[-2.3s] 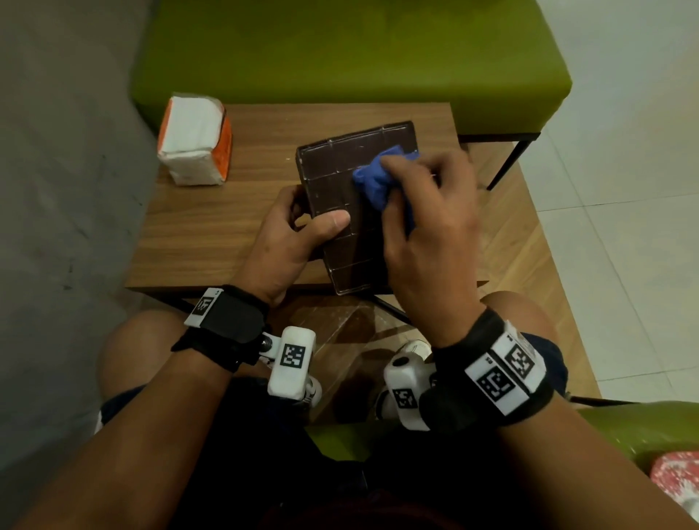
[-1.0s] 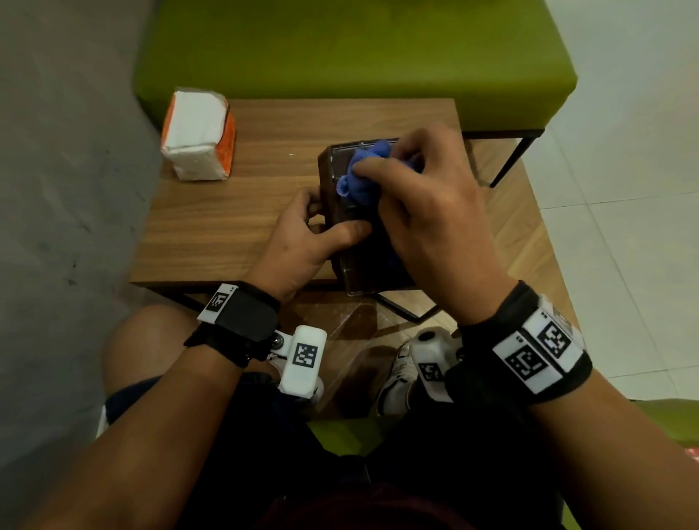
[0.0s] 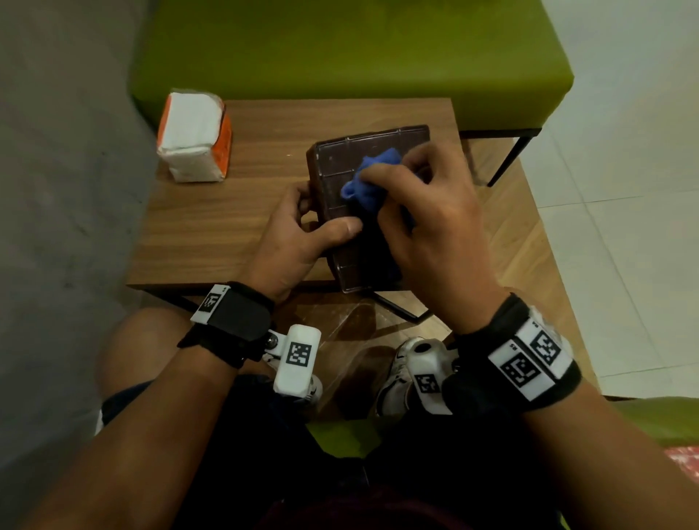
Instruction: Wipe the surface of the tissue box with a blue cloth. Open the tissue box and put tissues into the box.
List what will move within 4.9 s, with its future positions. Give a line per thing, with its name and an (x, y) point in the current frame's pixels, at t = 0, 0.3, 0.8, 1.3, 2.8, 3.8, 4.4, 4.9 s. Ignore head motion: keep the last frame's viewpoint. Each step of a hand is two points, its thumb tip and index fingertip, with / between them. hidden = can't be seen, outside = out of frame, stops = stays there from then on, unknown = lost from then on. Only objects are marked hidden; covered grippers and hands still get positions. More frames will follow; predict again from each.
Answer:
dark brown tissue box: (319, 197) (361, 207) (362, 173) (345, 180) (336, 193) (301, 208) (316, 209) (319, 195)
flat brown box lid: (371, 208) (365, 203) (364, 165) (347, 171) (337, 188) (302, 179) (313, 178) (316, 162)
blue cloth: (369, 184) (419, 213) (348, 231) (415, 192) (379, 180) (417, 148) (423, 146) (418, 184)
left hand: (352, 222)/(329, 184) (354, 219)/(294, 142) (324, 162)/(290, 161) (306, 157)/(281, 157) (299, 169)/(282, 166) (270, 171)/(255, 205) (281, 177)/(285, 213) (283, 181)/(279, 160)
right hand: (397, 193)/(383, 174) (435, 206)/(425, 178) (369, 243)/(355, 221) (430, 207)/(424, 182) (393, 192)/(389, 162) (419, 146)/(435, 139) (402, 155)/(401, 163) (348, 167)/(355, 154)

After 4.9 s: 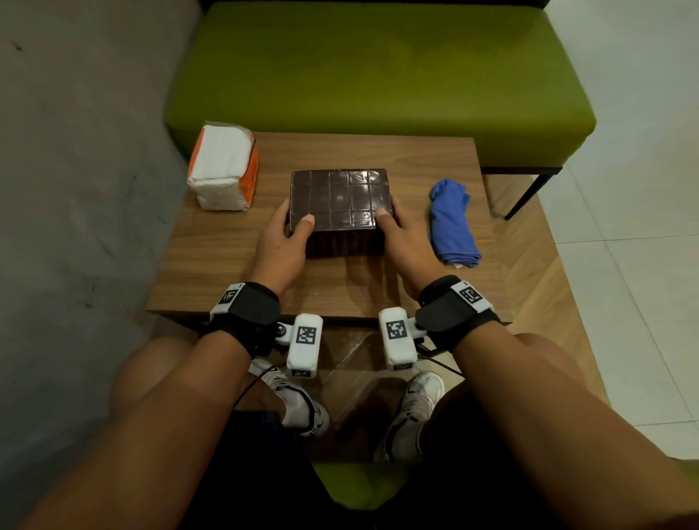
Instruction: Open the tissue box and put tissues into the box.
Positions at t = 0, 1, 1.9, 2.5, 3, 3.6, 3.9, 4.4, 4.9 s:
flat brown box lid: (341, 199) (346, 191) (224, 266) (224, 265) (209, 250) stops
orange and white tissue pack: (223, 167) (223, 167) (223, 167) (223, 167) (223, 167) (221, 165) (233, 177) stops
stack of white tissues: hidden hidden hidden hidden hidden (218, 161) (231, 172) (228, 165) (222, 150)
left hand: (309, 218)/(305, 196) (311, 205)/(295, 185) (195, 263)/(181, 265) (197, 257)/(179, 260) (173, 151)/(187, 165) (205, 150)/(192, 152) (225, 162)/(210, 161) (235, 158)/(215, 154) (219, 150)/(217, 151)
right hand: (373, 208)/(379, 192) (381, 200)/(393, 184) (260, 273)/(275, 251) (262, 266)/(274, 251) (235, 140)/(237, 151) (233, 139)/(218, 146) (238, 142)/(231, 146) (238, 146)/(222, 141) (234, 111)/(231, 96)

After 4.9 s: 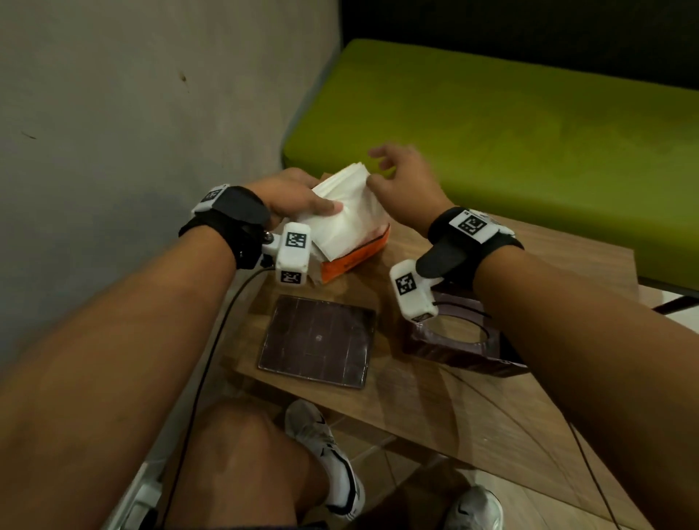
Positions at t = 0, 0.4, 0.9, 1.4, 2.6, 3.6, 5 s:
orange and white tissue pack: (349, 246) (346, 249) (352, 261) stops
stack of white tissues: (343, 211) (334, 195) (349, 184) (419, 239) (490, 335) (483, 326) (478, 355)
left hand: (341, 212)/(336, 209) (324, 192)/(327, 195) (339, 178)/(344, 182) (414, 214)/(404, 224) (452, 310)/(466, 309) (453, 297)/(436, 275) (475, 309)/(474, 304)
right hand: (371, 177)/(370, 157) (370, 145)/(377, 172) (411, 118)/(365, 182) (446, 222)/(441, 219) (602, 320)/(552, 309) (569, 315)/(536, 297) (547, 314)/(507, 310)

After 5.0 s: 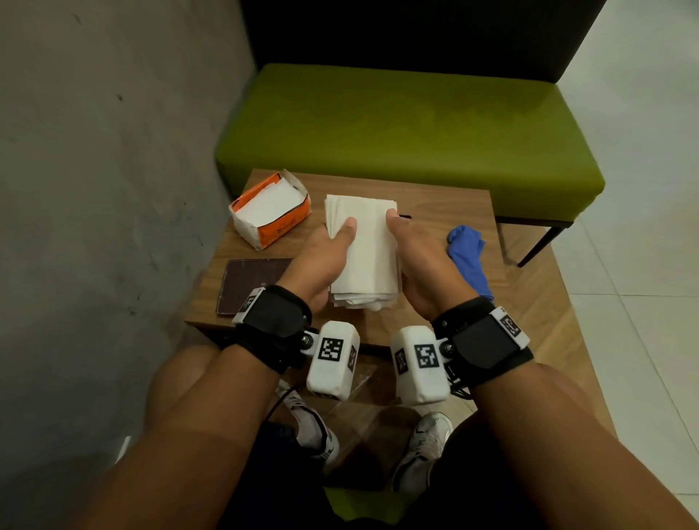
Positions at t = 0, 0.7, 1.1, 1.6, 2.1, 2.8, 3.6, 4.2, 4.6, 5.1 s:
stack of white tissues: (363, 250) (362, 256) (369, 234) (374, 227) (371, 236) (370, 244) (380, 247) (377, 249) stops
left hand: (350, 216)/(355, 219) (338, 237)/(347, 237) (347, 212)/(352, 219) (346, 218)/(333, 209) (345, 228)/(343, 220) (353, 247)/(354, 232) (358, 254)/(359, 246) (356, 260)/(351, 237) stops
right hand: (391, 208)/(379, 220) (387, 240)/(380, 227) (404, 213)/(395, 210) (409, 226)/(406, 219) (408, 231)/(409, 220) (403, 232)/(403, 227) (403, 242)/(392, 243) (409, 252)/(404, 244) (404, 255)/(395, 241) (405, 255)/(405, 246)

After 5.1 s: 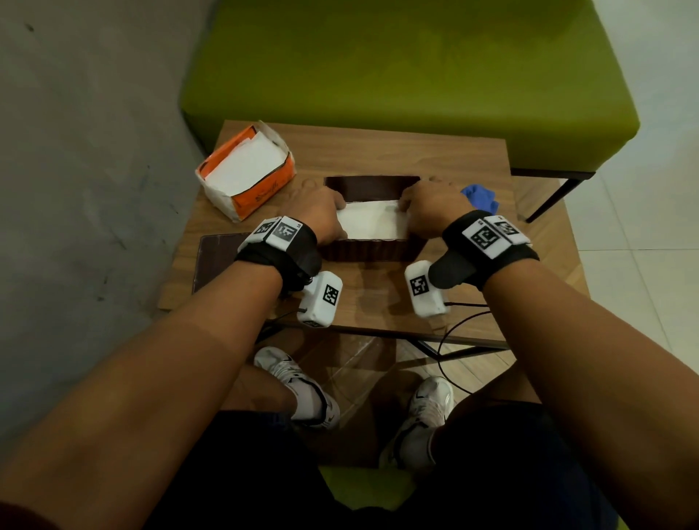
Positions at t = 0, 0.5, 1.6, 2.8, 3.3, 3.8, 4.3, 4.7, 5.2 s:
stack of white tissues: (371, 221) (371, 221) (356, 227) stops
stack of white tissues: hidden hidden (246, 164) (249, 169) (248, 150) (223, 120) (279, 145) (352, 189) (368, 202)
left hand: (347, 231)/(344, 197) (342, 233)/(343, 210) (216, 150)/(227, 155) (245, 170)/(237, 146) (247, 167)/(239, 164) (217, 121)/(217, 130) (277, 155)/(285, 149) (326, 154)/(336, 171) (353, 165)/(364, 166)
right hand: (407, 225)/(407, 212) (411, 221)/(404, 211) (302, 121)/(317, 147) (255, 157)/(238, 136) (275, 131)/(265, 117) (263, 100)/(277, 129) (286, 131)/(286, 145) (367, 146)/(356, 158) (417, 184)/(394, 185)

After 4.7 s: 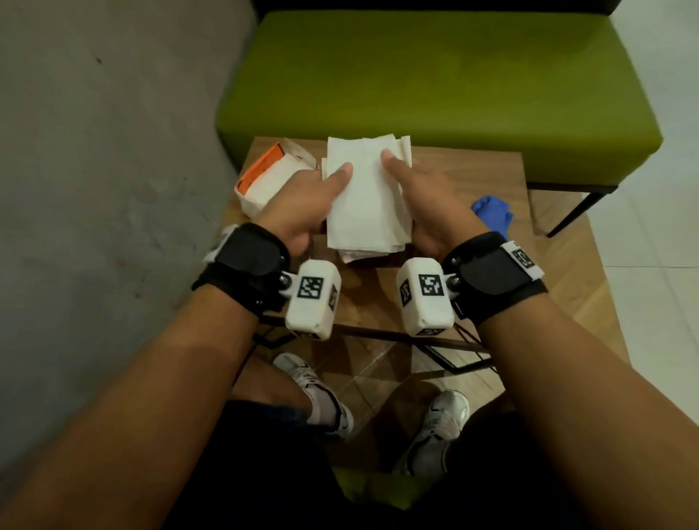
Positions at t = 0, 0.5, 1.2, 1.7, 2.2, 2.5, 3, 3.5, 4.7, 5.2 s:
stack of white tissues: (368, 197) (383, 209) (382, 218) (391, 184) (384, 216) (395, 199) (387, 193) (383, 212) (389, 206) (386, 218)
left hand: (346, 164)/(354, 179) (370, 174)/(380, 175) (378, 190)/(374, 190) (358, 186)/(359, 181) (368, 183)/(372, 184) (369, 169)/(370, 182) (361, 169)/(370, 175) (373, 168)/(374, 179) (368, 201)/(348, 201) (365, 219)/(346, 192)
right hand: (383, 157)/(372, 168) (430, 191)/(407, 192) (405, 206)/(399, 190) (410, 206)/(414, 184) (419, 172)/(404, 192) (423, 198)/(421, 186) (416, 194)/(414, 190) (405, 181)/(382, 206) (428, 201)/(439, 204) (431, 215)/(438, 207)

